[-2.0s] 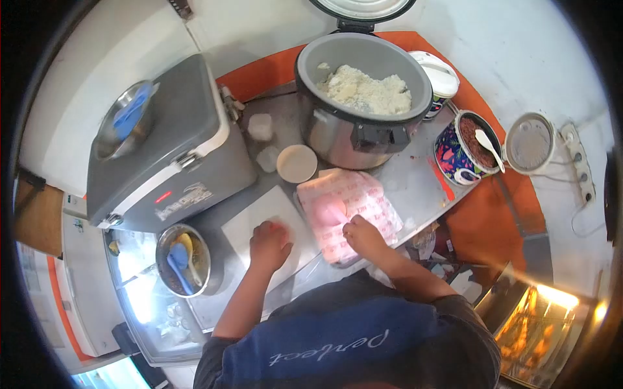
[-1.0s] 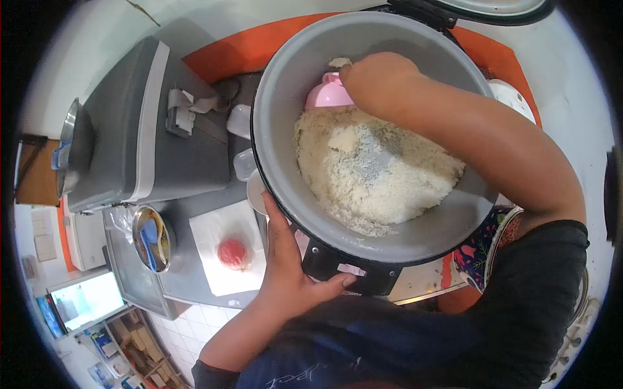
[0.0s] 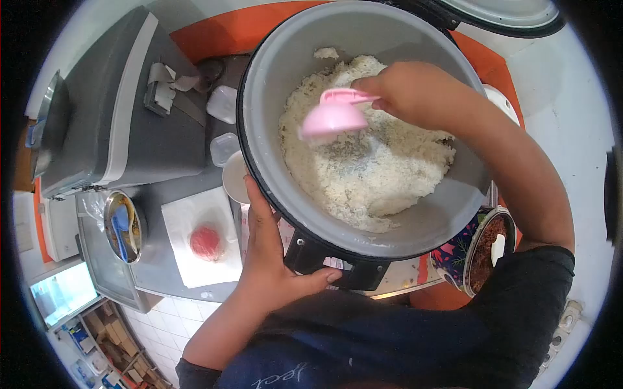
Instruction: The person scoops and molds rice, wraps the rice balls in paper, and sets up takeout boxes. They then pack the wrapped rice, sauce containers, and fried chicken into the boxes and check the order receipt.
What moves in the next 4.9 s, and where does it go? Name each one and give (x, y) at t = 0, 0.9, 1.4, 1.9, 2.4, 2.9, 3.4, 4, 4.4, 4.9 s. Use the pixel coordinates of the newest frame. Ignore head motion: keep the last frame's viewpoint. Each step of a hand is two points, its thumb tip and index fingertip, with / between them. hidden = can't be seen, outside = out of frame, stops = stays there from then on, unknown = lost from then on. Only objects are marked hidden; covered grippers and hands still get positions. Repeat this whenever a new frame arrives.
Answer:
pink rice scoop: (334, 117) (396, 180) (411, 171) (399, 164) (390, 109) (397, 203) (398, 91) (383, 96) (395, 113) (383, 196)
left hand: (333, 272)/(242, 178) (345, 277)/(252, 182) (353, 264)/(335, 259) (346, 262)/(330, 249) (337, 258)/(334, 249) (338, 259)/(341, 247) (336, 257)/(339, 246) (338, 261)/(342, 245) (335, 260)/(341, 243) (334, 258)/(340, 243)
right hand: (379, 104)/(371, 100) (435, 160)/(425, 153) (455, 159)/(452, 154) (439, 164)/(427, 157) (432, 102)/(416, 90) (444, 186)/(432, 175) (449, 94)/(429, 74) (424, 86)/(408, 77) (438, 99)/(417, 89) (429, 181)/(411, 168)

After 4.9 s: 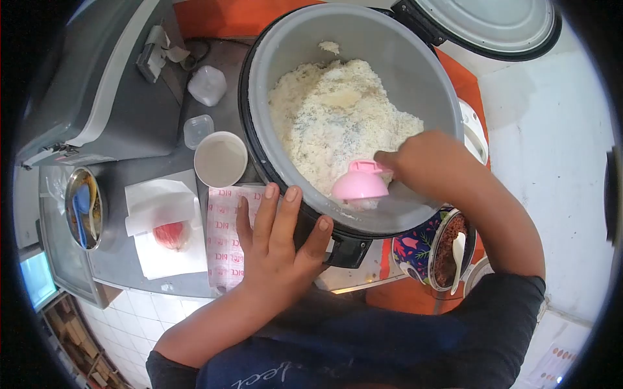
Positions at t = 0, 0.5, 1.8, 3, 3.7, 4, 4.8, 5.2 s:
pink rice scoop: (360, 183) (376, 172) (357, 92) (362, 127) (335, 152) (349, 190) (402, 116) (427, 191)
molded rice ball: hidden hidden hidden hidden hidden hidden (399, 116) (436, 200)
left hand: (316, 236)/(332, 214) (326, 256)/(330, 216) (316, 236)/(332, 215) (323, 238)/(327, 213) (318, 238)/(330, 215) (318, 238)/(328, 214) (280, 274)/(234, 230) (163, 251)/(144, 225)
right hand: (404, 170)/(387, 159) (418, 163)/(412, 166) (410, 89)/(401, 78) (399, 140)/(382, 125) (383, 144)/(376, 135) (401, 186)/(391, 175) (448, 156)/(434, 151) (433, 268)/(422, 241)

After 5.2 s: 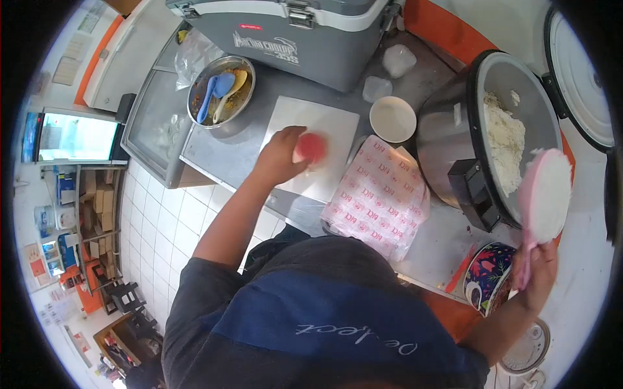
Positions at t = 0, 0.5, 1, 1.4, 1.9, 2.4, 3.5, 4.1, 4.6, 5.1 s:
pink rice scoop: (541, 199) (342, 153) (304, 137) (396, 200) (391, 192) stops
red plastic-wrapped rice press: (311, 147) (261, 116) (249, 139) (331, 206) (368, 216) stops
white wrapping paper sheet: (310, 151) (310, 151) (310, 151) (310, 151) (304, 147) (310, 148) (308, 148) (304, 145) (293, 165) (309, 161)
molded rice ball: (552, 194) (330, 149) (301, 150) (304, 141) (304, 141) (304, 141) (304, 141) (304, 141) (291, 157) hidden
left hand: (306, 160)/(304, 128) (254, 128)/(249, 103) (231, 152)/(241, 123) (297, 211)/(320, 192) (263, 176)/(267, 139) (260, 182)/(265, 143) (282, 189)/(283, 175) (273, 171)/(276, 161) (241, 161)/(243, 160) (275, 170)/(285, 150)
right hand: (536, 245)/(531, 230) (338, 176)/(347, 157) (325, 174)/(319, 145) (378, 225)/(401, 213) (314, 172)/(320, 155) (334, 168)/(329, 139) (293, 182)/(300, 176) (292, 175)/(298, 171) (297, 194)/(303, 196) (329, 167)/(338, 169)

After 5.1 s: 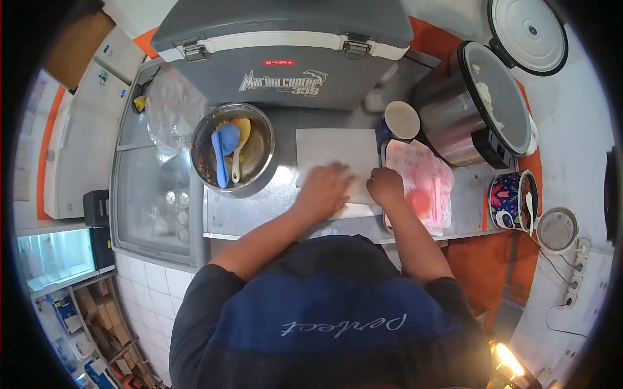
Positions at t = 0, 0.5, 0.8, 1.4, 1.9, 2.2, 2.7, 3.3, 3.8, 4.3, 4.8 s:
pink rice scoop: (426, 176) (426, 176) (426, 176) (426, 176) (426, 176) (426, 176) (426, 176) (426, 176) (426, 176) (432, 179) (479, 185)
red plastic-wrapped rice press: (419, 201) (419, 201) (419, 201) (419, 201) (419, 201) (419, 201) (419, 201) (419, 201) (419, 201) (419, 201) (431, 203)
white wrapping paper sheet: (346, 183) (345, 178) (335, 185) (338, 183) (343, 187) (343, 187) (344, 184) (349, 172) (285, 207) (228, 203) (245, 210)
molded rice ball: hidden hidden hidden (337, 183) (341, 187) (342, 187) (343, 184) (349, 172) (283, 205) (228, 203) (245, 210)
left hand: (345, 200)/(351, 177) (339, 214)/(349, 186) (330, 180)/(343, 161) (336, 159)/(345, 156) (327, 194)/(339, 182) (319, 184)/(320, 179) (325, 177)/(328, 172) (340, 184)/(330, 177) (293, 207)/(276, 191) (248, 201)/(219, 202) (424, 209)/(432, 190)
right hand: (370, 179)/(375, 178) (358, 164)/(355, 149) (357, 189)/(347, 177) (358, 193)/(346, 179) (357, 195)/(354, 182) (359, 207)/(360, 202) (359, 190)/(362, 187) (362, 179)/(365, 175) (306, 224)/(303, 210) (437, 201)/(448, 189) (497, 193)/(498, 187)

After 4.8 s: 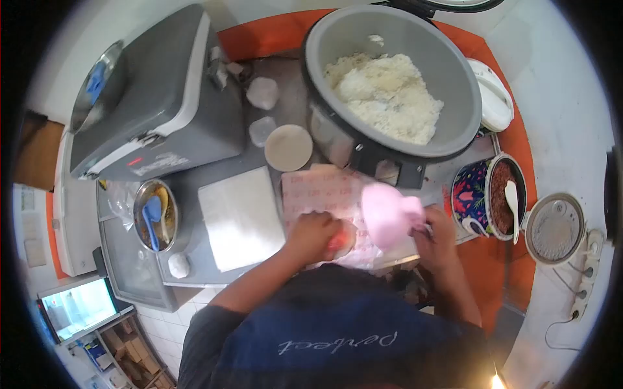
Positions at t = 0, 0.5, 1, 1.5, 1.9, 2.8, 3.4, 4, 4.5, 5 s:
pink rice scoop: (387, 214) (405, 82) (361, 117) (396, 129) (378, 101) (418, 104) (486, 175) (266, 209) (239, 217) (239, 226)
red plastic-wrapped rice press: (340, 238) (243, 211) (243, 211) (243, 211) (243, 211) (243, 211) (240, 213) (311, 226) stops
molded rice ball: hidden hidden hidden hidden hidden (415, 101) (497, 167) (251, 211) hidden hidden
left hand: (327, 248)/(334, 224) (286, 186)/(251, 153) (390, 199)/(359, 140) (388, 194)/(354, 134) (394, 189)/(355, 129) (394, 190)/(356, 119) (250, 222)/(234, 200) (236, 263)/(226, 247) (226, 273)/(220, 251) (254, 202)/(257, 186)
right hand: (414, 225)/(416, 214) (431, 68)/(428, 65) (386, 103)/(387, 102) (420, 103)/(409, 109) (409, 84)/(386, 76) (449, 97)/(444, 97) (480, 214)/(470, 192) (267, 232)/(265, 217) (259, 244)/(240, 221) (240, 255)/(245, 227)

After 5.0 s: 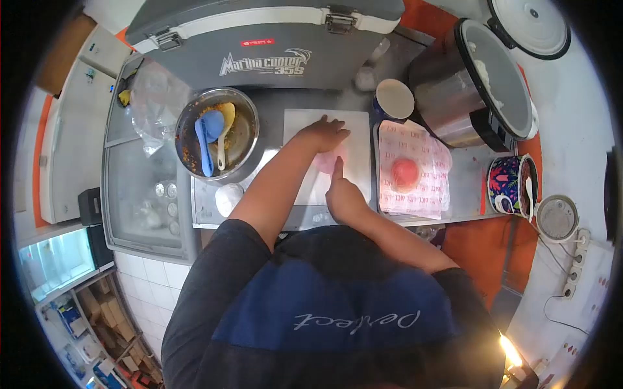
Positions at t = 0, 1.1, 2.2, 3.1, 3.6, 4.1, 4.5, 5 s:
pink rice scoop: (330, 159) (335, 155) (364, 137) (333, 151) (321, 155) (328, 148) (410, 163) (435, 178)
left hand: (344, 141)/(342, 128) (313, 171)/(312, 162) (315, 145)/(316, 124) (334, 128)/(337, 126) (345, 128)/(347, 128) (333, 119)/(330, 106) (311, 206)/(309, 194) (328, 196)/(321, 186)
right hand: (335, 189)/(345, 159) (352, 186)/(354, 158) (355, 170)/(360, 156) (349, 175)/(354, 155) (334, 176)/(331, 157) (353, 170)/(352, 151) (417, 178)/(428, 164) (343, 183)/(346, 177)

